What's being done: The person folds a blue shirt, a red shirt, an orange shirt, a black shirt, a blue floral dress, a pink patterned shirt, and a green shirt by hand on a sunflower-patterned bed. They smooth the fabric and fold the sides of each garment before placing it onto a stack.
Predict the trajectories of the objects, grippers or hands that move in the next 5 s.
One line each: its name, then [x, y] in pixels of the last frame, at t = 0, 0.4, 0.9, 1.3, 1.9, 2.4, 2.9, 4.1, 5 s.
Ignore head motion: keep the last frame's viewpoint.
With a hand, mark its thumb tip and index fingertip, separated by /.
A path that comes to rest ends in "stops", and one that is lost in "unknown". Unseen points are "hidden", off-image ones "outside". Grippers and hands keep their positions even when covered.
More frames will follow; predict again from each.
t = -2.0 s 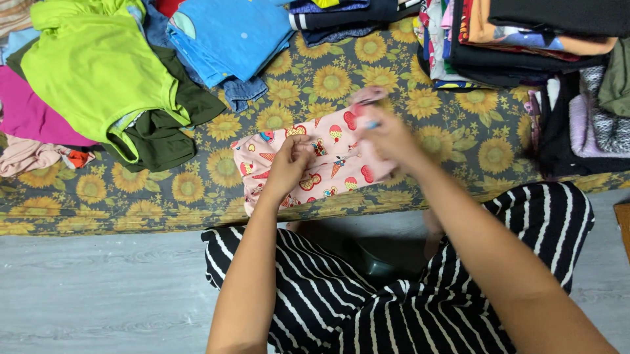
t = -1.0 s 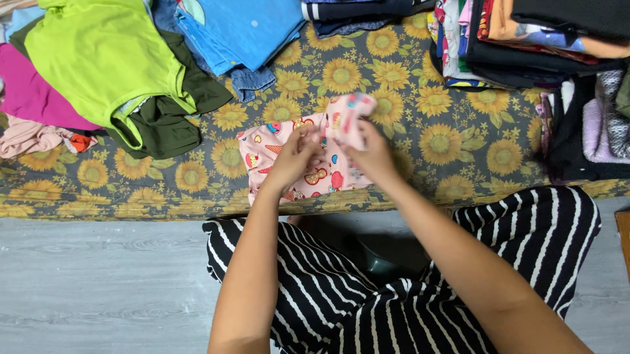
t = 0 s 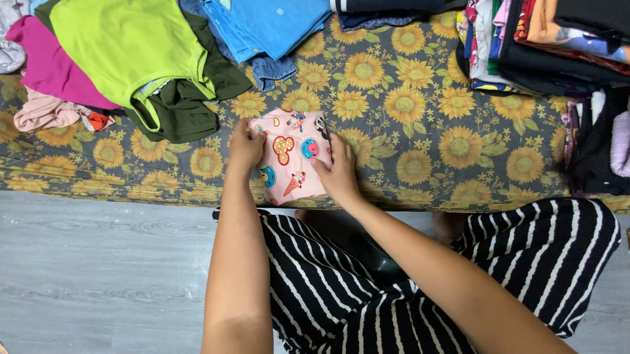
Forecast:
pink cartoon-patterned shirt: [290, 155] [328, 127] [352, 126] [354, 126] [354, 132] [428, 95] outside outside outside
left hand: [263, 134]/[252, 119] [279, 118]/[282, 112] [310, 129]/[306, 122] [321, 125]/[317, 130] [335, 128]/[316, 129] [359, 94]/[371, 90] [362, 93]/[370, 88] [253, 96]/[255, 90] [212, 99]/[198, 96]
right hand: [311, 164]/[325, 137] [337, 129]/[339, 110] [362, 175]/[352, 150] [384, 131]/[393, 124] [377, 139]/[383, 130] [462, 89]/[462, 48] outside outside [222, 85]/[221, 79]

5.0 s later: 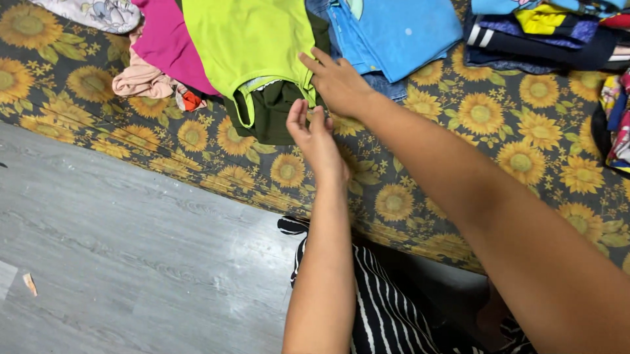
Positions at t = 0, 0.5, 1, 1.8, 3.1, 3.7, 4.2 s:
lime green sleeveless top: [251, 34] [242, 35] [243, 34] [489, 192] [503, 222] [482, 187] [481, 186]
left hand: [318, 108]/[302, 101] [311, 106]/[297, 99] [310, 107]/[298, 100] [440, 169]/[433, 143] [400, 252]/[413, 250] [427, 183]/[406, 147] [418, 179]/[382, 138]
right hand: [323, 92]/[322, 85] [309, 83]/[289, 63] [294, 51]/[292, 42] [619, 147]/outside [542, 294]/[533, 288] [499, 198]/[524, 175] [479, 213]/[494, 188]

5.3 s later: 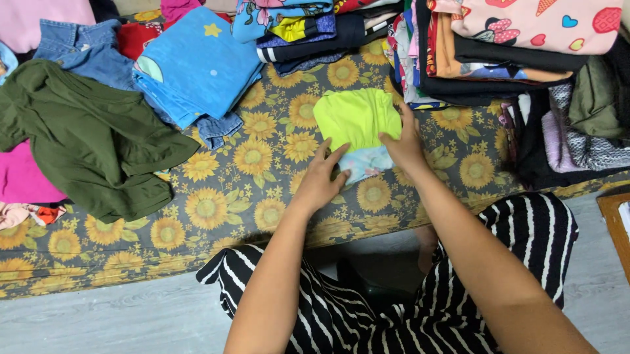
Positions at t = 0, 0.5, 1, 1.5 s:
lime green sleeveless top: [358, 130] [353, 139] [425, 40] outside
left hand: [350, 174]/[346, 143] [341, 155]/[338, 148] [333, 153]/[334, 122] [322, 151]/[321, 125]
right hand: [382, 136]/[401, 102] [367, 145]/[360, 140] [484, 29]/[461, 11] outside

